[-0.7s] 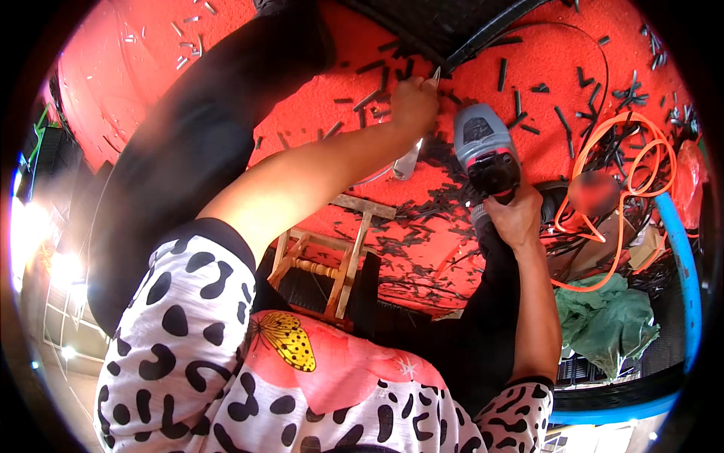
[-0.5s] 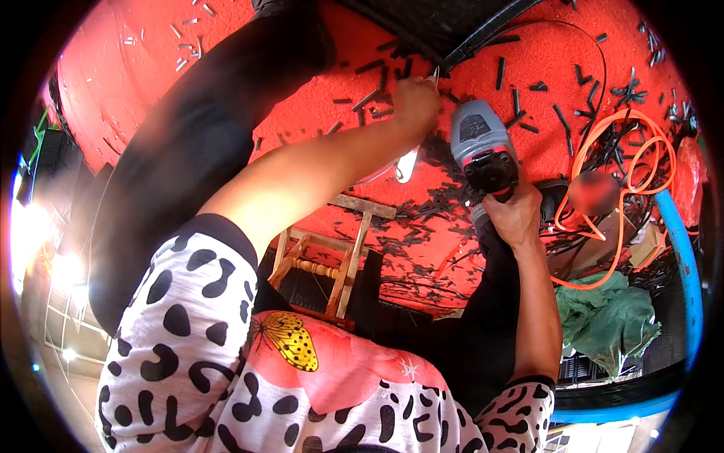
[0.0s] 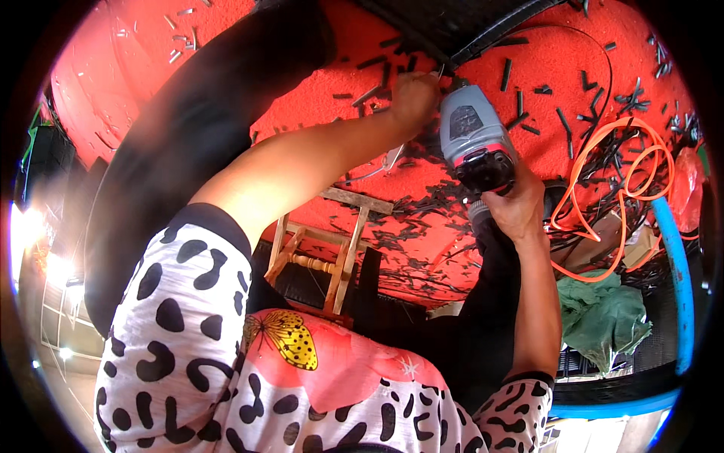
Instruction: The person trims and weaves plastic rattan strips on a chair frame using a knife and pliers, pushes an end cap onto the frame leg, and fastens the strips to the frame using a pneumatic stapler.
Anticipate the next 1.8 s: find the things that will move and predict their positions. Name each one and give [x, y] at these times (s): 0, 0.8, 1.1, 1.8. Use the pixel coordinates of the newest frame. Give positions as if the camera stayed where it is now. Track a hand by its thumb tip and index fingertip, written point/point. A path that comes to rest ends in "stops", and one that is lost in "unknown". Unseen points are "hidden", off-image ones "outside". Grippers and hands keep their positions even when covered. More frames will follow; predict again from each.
metal knife tool: [403, 140] [421, 148] [421, 151] [428, 153]
left hand: [438, 90]/[436, 91] [442, 78]/[442, 91] [442, 80]/[443, 92] [444, 76]/[451, 86]

